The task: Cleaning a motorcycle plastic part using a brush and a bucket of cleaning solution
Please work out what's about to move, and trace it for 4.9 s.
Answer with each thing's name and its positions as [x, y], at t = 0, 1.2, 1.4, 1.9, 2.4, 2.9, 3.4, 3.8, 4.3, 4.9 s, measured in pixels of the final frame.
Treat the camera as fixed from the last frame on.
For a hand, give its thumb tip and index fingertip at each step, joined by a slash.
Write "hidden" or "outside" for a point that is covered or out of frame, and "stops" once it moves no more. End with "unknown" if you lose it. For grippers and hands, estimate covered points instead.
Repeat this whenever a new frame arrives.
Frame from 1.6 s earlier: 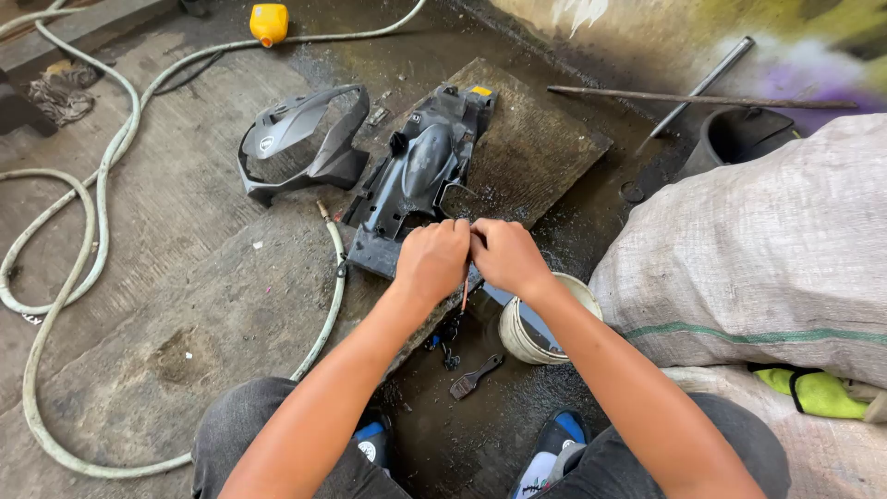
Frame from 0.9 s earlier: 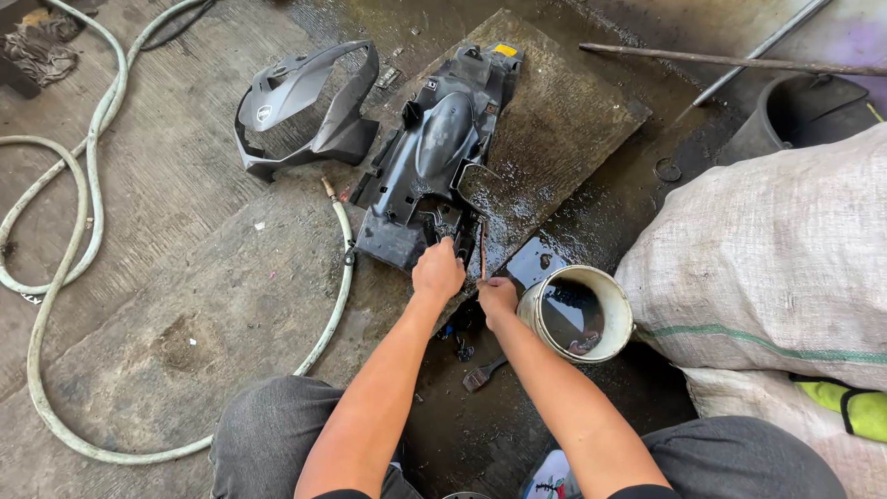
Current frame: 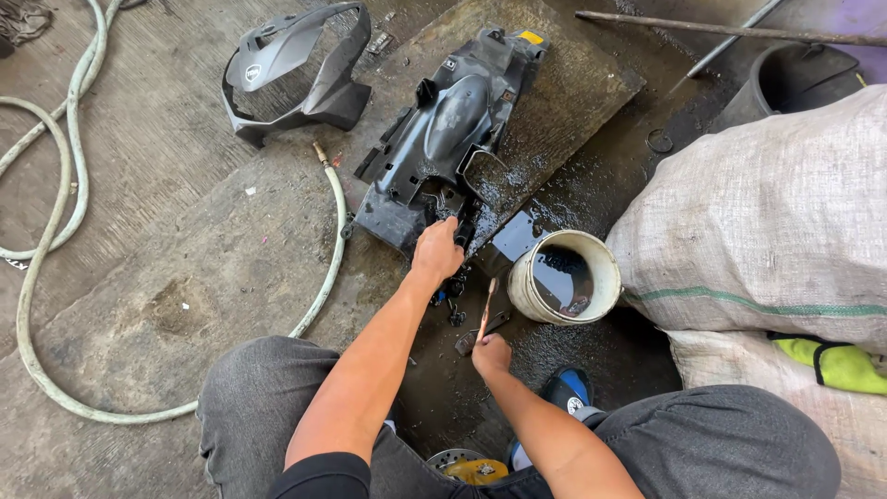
black plastic motorcycle fender: [446, 136] [473, 171] stops
pale green hose with brass nozzle: [341, 208] [341, 208] [338, 208] [335, 170] [555, 148] [567, 250] [555, 258] [554, 259] [557, 203] [535, 195]
orange toothbrush: [486, 310] [472, 337] [473, 340] [488, 362] stops
left hand: [455, 247]/[453, 235] [347, 266]/[327, 259] [344, 270]/[325, 259] [340, 208]/[330, 206] [532, 223]/[522, 211] [519, 217]/[531, 212] [514, 211]/[522, 211] [520, 208]/[521, 217] [475, 198]/[474, 205] [366, 244]/[351, 236]
right hand: [480, 343]/[481, 343] [483, 279]/[486, 286] [487, 280]/[489, 283] [476, 192]/[479, 187] [562, 134]/[579, 98] [560, 268]/[555, 233] [554, 272]/[544, 240] [555, 273]/[544, 242] [550, 213]/[548, 181] [529, 200]/[518, 174]

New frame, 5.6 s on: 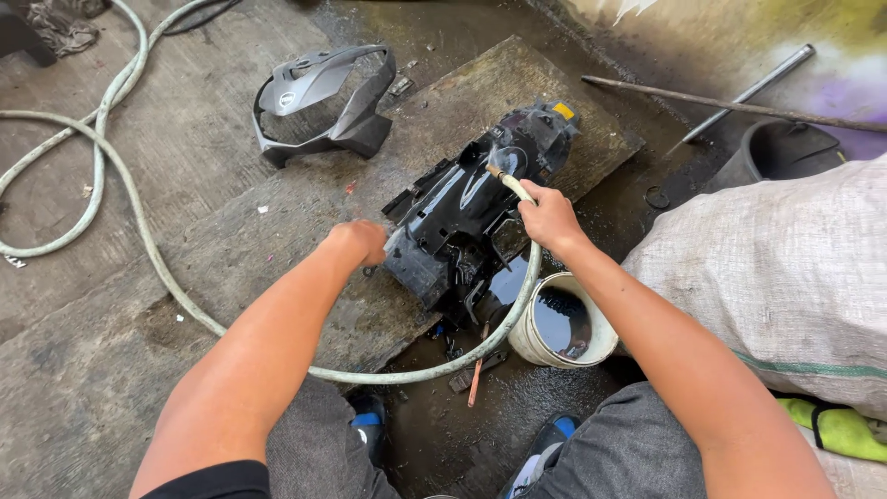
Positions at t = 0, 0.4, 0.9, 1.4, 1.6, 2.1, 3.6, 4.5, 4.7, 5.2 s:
pale green hose with brass nozzle: [529, 201] [565, 197] [563, 190] [543, 214] [534, 223] [506, 249] [492, 279] [492, 300] [473, 293] [475, 271]
left hand: [381, 254]/[368, 249] [382, 257]/[369, 249] [384, 256]/[369, 246] [400, 243]/[410, 221] [395, 257]/[392, 249] [381, 234]/[378, 241] [362, 221]/[361, 223] stops
right hand: [520, 206]/[517, 184] [559, 197]/[564, 176] [556, 193]/[559, 170] [539, 225]/[531, 202] [530, 234]/[520, 213] [502, 260]/[486, 239] [492, 292]/[467, 277] [488, 314]/[464, 295] [471, 306]/[446, 288] [468, 284]/[451, 266]

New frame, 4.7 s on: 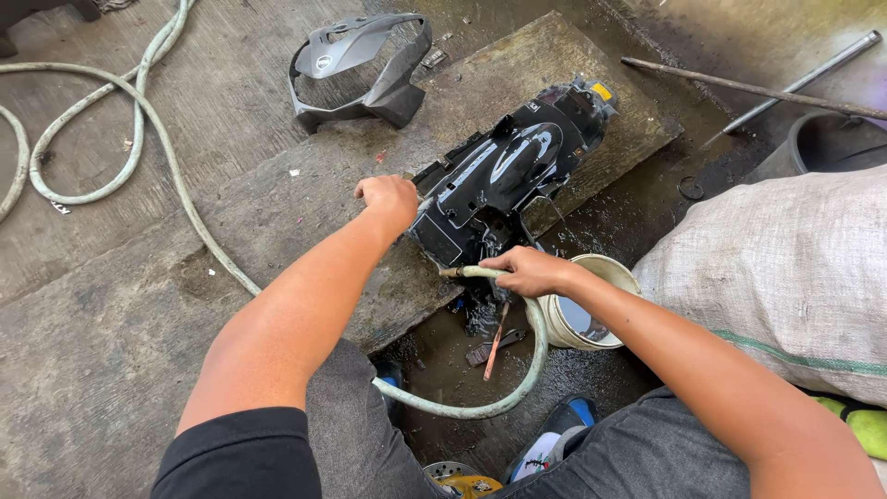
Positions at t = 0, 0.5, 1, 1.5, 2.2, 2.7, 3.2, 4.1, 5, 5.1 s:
pale green hose with brass nozzle: [504, 276] [508, 254] [540, 257] [557, 247] [529, 278] [528, 294] [542, 279] [601, 238] [569, 240] [575, 235]
right hand: [502, 288]/[477, 269] [500, 265]/[483, 247] [531, 265]/[518, 246] [548, 255]/[540, 242] [526, 283]/[515, 271] [526, 299]/[515, 292] [540, 287]/[531, 276] [591, 244]/[588, 221] [568, 253]/[560, 227] [567, 247]/[563, 220]

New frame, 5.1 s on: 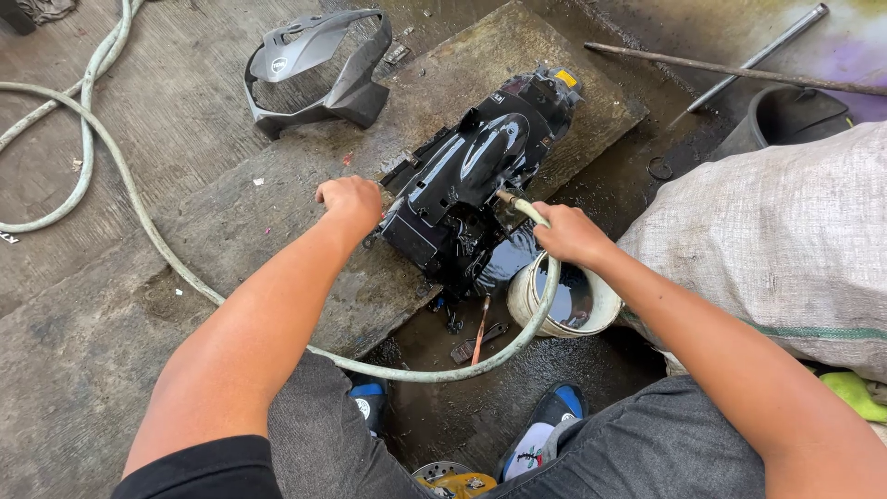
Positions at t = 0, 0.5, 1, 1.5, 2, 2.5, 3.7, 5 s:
pale green hose with brass nozzle: [543, 222] [567, 210] [579, 204] [575, 196] [574, 178] [566, 168] [543, 181] [490, 229]
left hand: [361, 197]/[356, 200] [363, 196]/[357, 200] [362, 198]/[357, 202] [361, 201]/[357, 204] [364, 198]/[358, 203] [390, 219]/[377, 225] [385, 216]/[376, 217] [356, 200]/[353, 198]
right hand: [536, 234]/[531, 208] [560, 217]/[554, 197] [572, 210]/[569, 186] [567, 200]/[569, 176] [569, 184]/[572, 156] [562, 176]/[567, 151] [537, 190]/[528, 161] [481, 237]/[468, 216]

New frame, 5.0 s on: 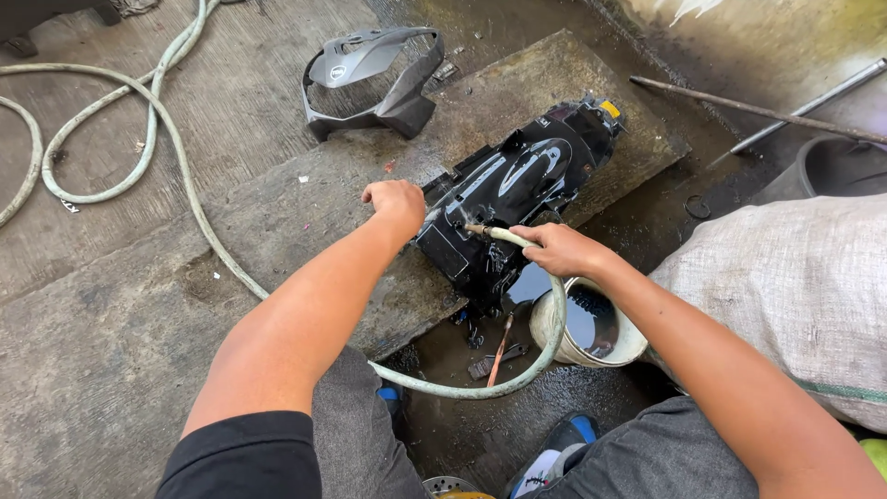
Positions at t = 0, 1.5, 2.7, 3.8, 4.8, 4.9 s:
pale green hose with brass nozzle: [534, 247] [466, 247] [561, 266] [589, 196] [352, 242] [357, 244]
left hand: [401, 204]/[398, 202] [381, 182]/[378, 186] [506, 244]/[510, 240] [558, 296]/[557, 277] [339, 288]/[333, 281] [344, 285]/[339, 280]
right hand: [525, 253]/[513, 231] [465, 255]/[450, 245] [560, 279]/[547, 250] [582, 200]/[596, 187] [506, 364]/[521, 362] [495, 361]/[522, 361]

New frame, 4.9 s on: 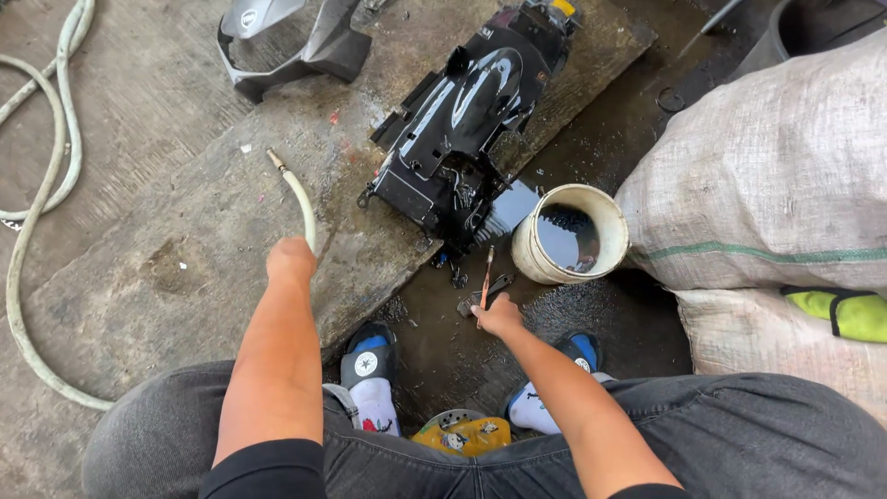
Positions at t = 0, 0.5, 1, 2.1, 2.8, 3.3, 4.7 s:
black plastic motorcycle fender: [468, 114] [476, 122] [469, 121] [482, 120] [427, 96] [416, 97] [413, 104]
orange toothbrush: [485, 286] [503, 272] [586, 236] [565, 245] [561, 246] [559, 240] [455, 219]
left hand: [305, 259]/[300, 255] [436, 214]/[409, 163] [443, 220]/[412, 156] [431, 201]/[450, 190] [395, 183]/[406, 161] [401, 196]/[408, 166] [433, 216]/[415, 171]
right hand: [473, 308]/[502, 303] [513, 286]/[518, 294] [608, 250]/[615, 255] [568, 251]/[568, 254] [569, 249]/[569, 253] [565, 246]/[571, 252] [465, 242]/[459, 230]

